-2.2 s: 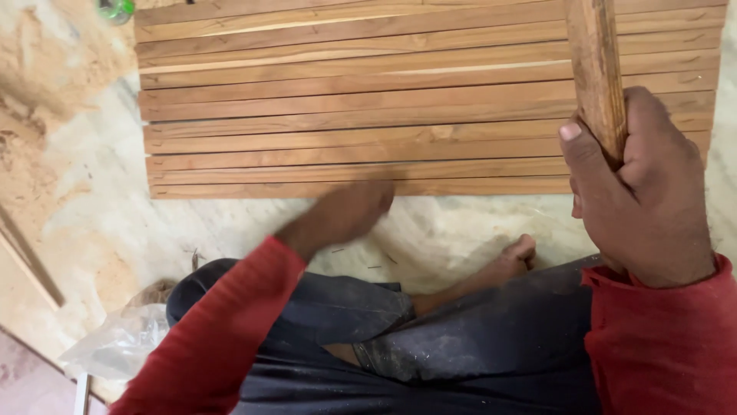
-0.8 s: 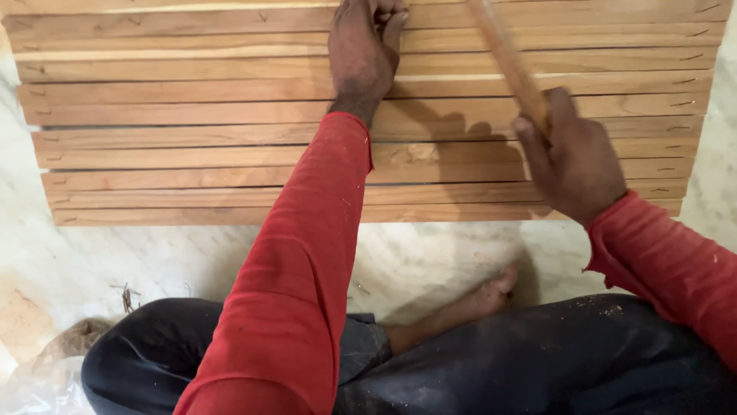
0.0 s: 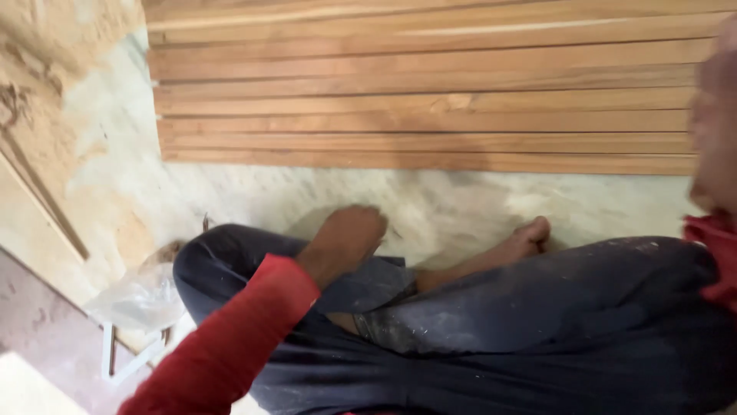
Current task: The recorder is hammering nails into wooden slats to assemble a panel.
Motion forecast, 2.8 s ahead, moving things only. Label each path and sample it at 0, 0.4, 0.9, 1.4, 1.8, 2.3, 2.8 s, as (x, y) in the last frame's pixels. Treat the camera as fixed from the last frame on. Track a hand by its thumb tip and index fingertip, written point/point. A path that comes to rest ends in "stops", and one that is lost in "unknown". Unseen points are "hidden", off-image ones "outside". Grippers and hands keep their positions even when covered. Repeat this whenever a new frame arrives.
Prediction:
wooden-handled hammer: outside outside outside (663, 25) (654, 32) outside outside
left hand: (381, 241)/(376, 233) (499, 147)/(497, 144) outside outside outside outside (428, 163)/(428, 141)
right hand: (659, 59)/(644, 106) outside outside (655, 105)/(675, 109) (651, 109)/(680, 117) outside outside

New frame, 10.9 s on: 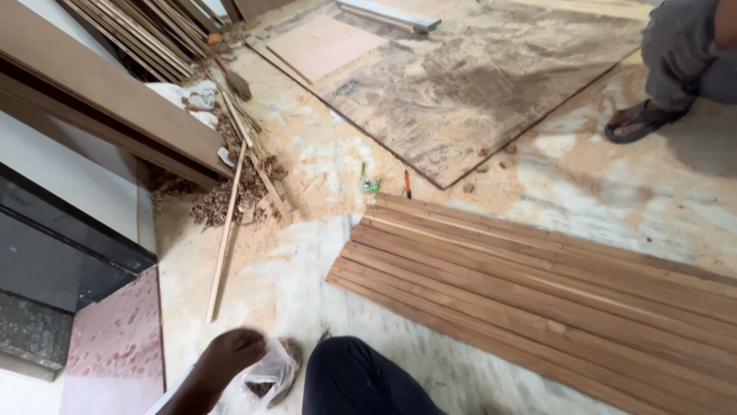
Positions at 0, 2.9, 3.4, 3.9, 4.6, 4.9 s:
handful of small nails: hidden hidden (470, 391) (476, 394) (486, 400) (486, 400)
left hand: (265, 344)/(266, 344) (516, 361)/(519, 350) (475, 364)/(488, 364) (482, 350)/(491, 349) (485, 357)/(496, 357) (489, 354)/(499, 355)

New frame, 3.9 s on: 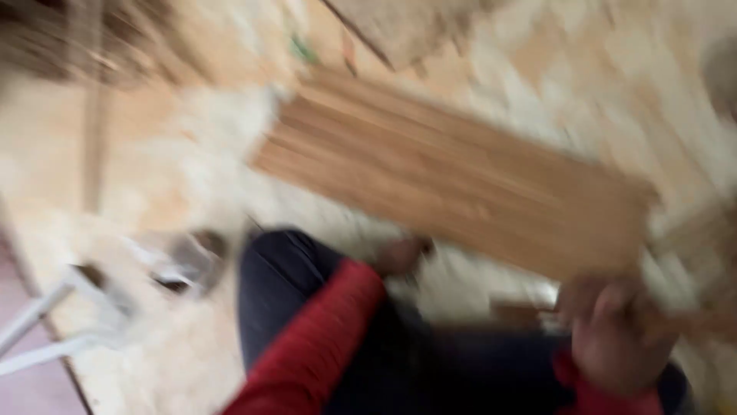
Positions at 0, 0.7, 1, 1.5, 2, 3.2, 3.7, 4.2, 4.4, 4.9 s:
wooden-handled hammer: (668, 323) (685, 311) (704, 296) (728, 293) (619, 298) (573, 280) (552, 276) (545, 296) (538, 327) (542, 183)
left hand: (418, 250)/(425, 249) (427, 257)/(435, 256) (430, 254)/(438, 254) (432, 253)/(441, 254) (436, 257)/(444, 258) (444, 255)/(453, 256) (438, 257)/(444, 257) (420, 197)/(419, 187) (374, 136)/(374, 132) (365, 122)/(367, 117)
right hand: (604, 265)/(631, 264) (599, 287)/(616, 285) (629, 292)/(649, 277) (713, 277)/(683, 277) (592, 256)/(581, 275) (548, 259)/(544, 280) (530, 269)/(530, 273) (496, 277)/(499, 289) (457, 291)/(460, 293) (492, 246)/(499, 247)

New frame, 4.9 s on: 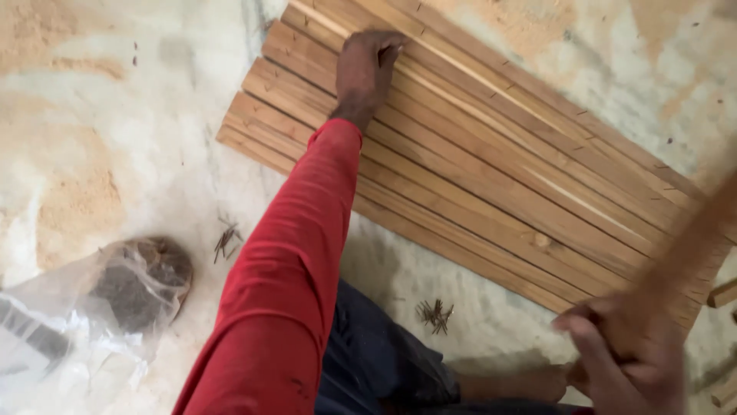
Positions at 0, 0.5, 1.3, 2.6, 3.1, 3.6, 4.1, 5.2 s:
wooden-handled hammer: (685, 254) (627, 167) (453, 136) (625, 209) (626, 212) (614, 241) (661, 240) (518, 177)
left hand: (398, 48)/(402, 39) (399, 52)/(403, 44) (395, 61)/(395, 39) (440, 303)/(438, 293) (427, 319)/(430, 312) (426, 332)/(428, 324) (450, 252)/(449, 244) (467, 105)/(464, 97)
right hand: (570, 320)/(574, 315) (524, 302)/(517, 291) (454, 223)/(462, 225) (570, 291)/(570, 295) (573, 293)/(571, 295) (578, 295)/(578, 299) (600, 299)/(598, 298) (497, 240)/(507, 244)

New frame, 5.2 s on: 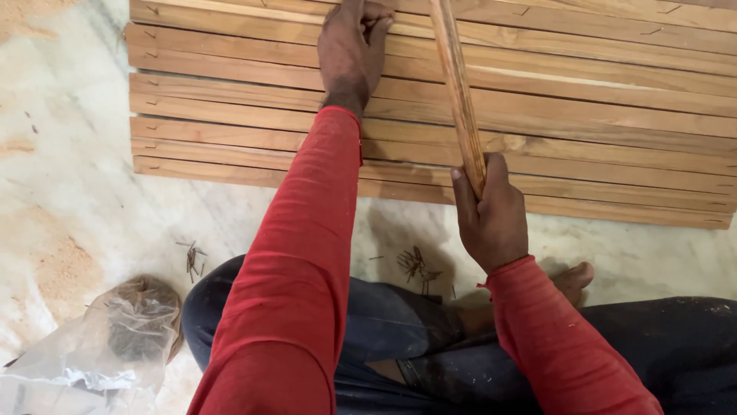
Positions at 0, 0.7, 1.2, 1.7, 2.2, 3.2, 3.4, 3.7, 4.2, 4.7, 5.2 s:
wooden-handled hammer: (457, 86) (520, 92) outside (709, 89) (558, 97) (584, 110) (668, 123) outside outside outside (682, 145)
small nail: hidden hidden hidden hidden hidden hidden hidden hidden (434, 263) (606, 64) hidden
left hand: (388, 19)/(379, 11) (398, 149)/(400, 144) (374, 258)/(373, 246) (483, 46)/(489, 38) (481, 60)/(488, 47) (474, 64)/(464, 53) (448, 167)/(447, 163) (392, 279)/(396, 273) (429, 266)/(420, 263) (589, 72)/(597, 67) (600, 67)/(595, 63)
right hand: (454, 170)/(471, 169) (490, 164)/(506, 173) (723, 161)/(717, 166) (670, 139)/(672, 145) (562, 151)/(580, 164) (570, 145)/(582, 156) (640, 125)/(641, 147) (735, 137)/(711, 187) outside outside (665, 196)/(659, 208)

